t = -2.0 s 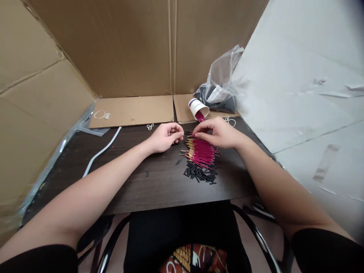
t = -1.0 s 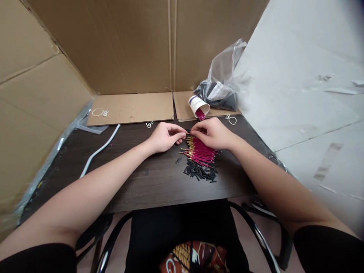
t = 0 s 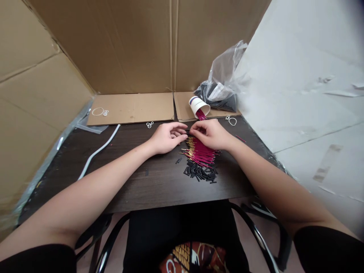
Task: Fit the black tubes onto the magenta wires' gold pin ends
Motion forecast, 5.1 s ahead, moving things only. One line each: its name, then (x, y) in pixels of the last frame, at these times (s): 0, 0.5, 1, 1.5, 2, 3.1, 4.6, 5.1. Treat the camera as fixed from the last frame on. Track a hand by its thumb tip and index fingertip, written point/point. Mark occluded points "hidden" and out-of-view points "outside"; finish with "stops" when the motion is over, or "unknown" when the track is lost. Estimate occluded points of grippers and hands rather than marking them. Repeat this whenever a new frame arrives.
short black tube: (178, 160) (178, 160) (178, 160) (181, 160) (184, 159) (181, 141) (186, 138) (187, 137)
left hand: (187, 137)/(188, 131) (185, 139)/(184, 139) (185, 139)/(184, 141) (186, 160)/(180, 157) (185, 164)/(182, 160) (183, 142)/(181, 143) (186, 140)/(187, 139) (186, 140)/(187, 138)
right hand: (192, 132)/(191, 135) (194, 130)/(194, 133) (204, 133)/(202, 132) (203, 157)/(206, 152) (203, 153)/(203, 156) (200, 142)/(198, 143) (196, 140)/(194, 141) (196, 139)/(194, 141)

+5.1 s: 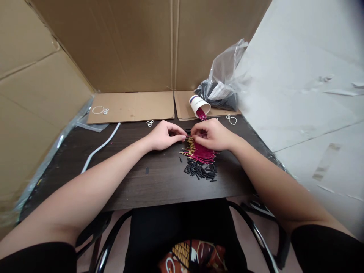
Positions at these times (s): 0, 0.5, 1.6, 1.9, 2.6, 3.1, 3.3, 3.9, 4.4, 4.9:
short black tube: (180, 159) (180, 159) (184, 140) (186, 138) (187, 138) (186, 136) stops
magenta wire with gold pin: hidden hidden (195, 151) (195, 149) (194, 146) (195, 137) stops
left hand: (186, 139)/(187, 137) (184, 156)/(183, 154) (186, 144)/(183, 144) (186, 142)/(188, 138) (187, 140)/(186, 141) (186, 138)/(186, 139) stops
right hand: (196, 138)/(194, 140) (200, 130)/(199, 133) (198, 152)/(199, 153) (200, 150)/(199, 154) (198, 149)/(198, 152) (193, 138)/(194, 140) (194, 136)/(194, 139) stops

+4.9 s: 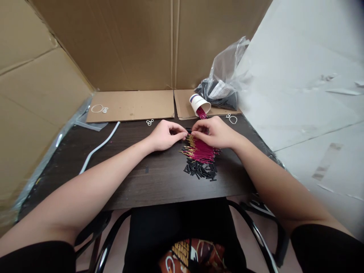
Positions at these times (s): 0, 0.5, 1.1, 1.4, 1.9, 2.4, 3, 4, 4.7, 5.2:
magenta wire with gold pin: hidden hidden hidden hidden hidden (198, 143) (198, 137) (197, 131) stops
short black tube: hidden hidden hidden hidden hidden hidden (190, 161) (184, 130) (187, 133) (187, 133)
left hand: (187, 135)/(188, 136) (187, 136)/(188, 135) (186, 135)/(186, 134) (186, 135)/(185, 134) (187, 150)/(185, 149) (187, 147)/(185, 146) (189, 163)/(191, 160) (186, 132)/(183, 133) (187, 135)/(185, 135) (187, 135)/(185, 136)
right hand: (192, 134)/(193, 136) (193, 134)/(194, 137) (197, 129)/(199, 131) (196, 130)/(198, 130) (199, 149)/(201, 144) (201, 144)/(200, 147) (202, 140)/(200, 142) (197, 133)/(197, 134) (195, 135)/(195, 137) (195, 135)/(194, 137)

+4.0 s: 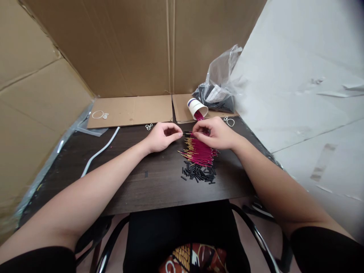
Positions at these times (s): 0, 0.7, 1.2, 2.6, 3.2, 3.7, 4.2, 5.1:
left hand: (184, 136)/(182, 136) (186, 138)/(184, 139) (186, 138)/(184, 139) (182, 136)/(182, 136) (182, 138)/(183, 139) (184, 140)/(184, 140) (186, 159)/(186, 159) (186, 143)/(183, 145)
right hand: (195, 136)/(195, 137) (193, 138)/(193, 140) (193, 138)/(193, 140) (198, 136)/(195, 135) (199, 136)/(199, 137) (200, 135)/(200, 139) (200, 127)/(198, 130) (196, 121)/(194, 123)

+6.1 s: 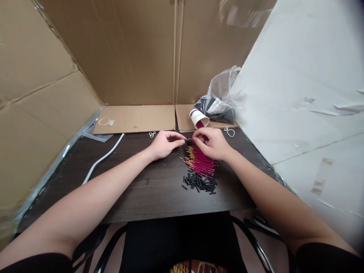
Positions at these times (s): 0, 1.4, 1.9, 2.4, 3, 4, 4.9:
magenta wire with gold pin: hidden hidden hidden hidden (196, 153) (196, 138) (196, 141)
short black tube: hidden hidden hidden hidden hidden (187, 167) (186, 141)
left hand: (186, 143)/(186, 140) (188, 146)/(188, 145) (185, 152)/(184, 150) (186, 161)/(186, 159) (188, 151)/(184, 152) (187, 168)/(185, 168) (185, 144)/(187, 143)
right hand: (195, 139)/(195, 143) (192, 143)/(191, 147) (196, 140)/(196, 142) (195, 142)/(197, 143) (193, 155)/(194, 156) (196, 137)/(195, 141) (195, 143)/(195, 145)

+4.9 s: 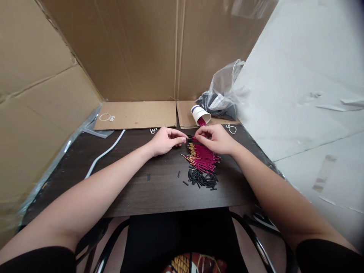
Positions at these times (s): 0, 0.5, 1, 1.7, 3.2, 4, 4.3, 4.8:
short black tube: (179, 174) (179, 174) (179, 174) (179, 174) (179, 173) (177, 148) (179, 146) (187, 141)
left hand: (186, 140)/(188, 139) (187, 142)/(189, 140) (188, 142)/(189, 141) (188, 141)/(189, 140) (183, 172)/(173, 163) (176, 149)/(174, 150) (177, 145)/(175, 148) (185, 143)/(187, 141)
right hand: (196, 139)/(196, 142) (194, 139)/(194, 143) (194, 139)/(193, 142) (194, 138)/(192, 141) (197, 138)/(197, 138) (199, 154)/(201, 155) (199, 154)/(199, 157) (198, 154)/(198, 156)

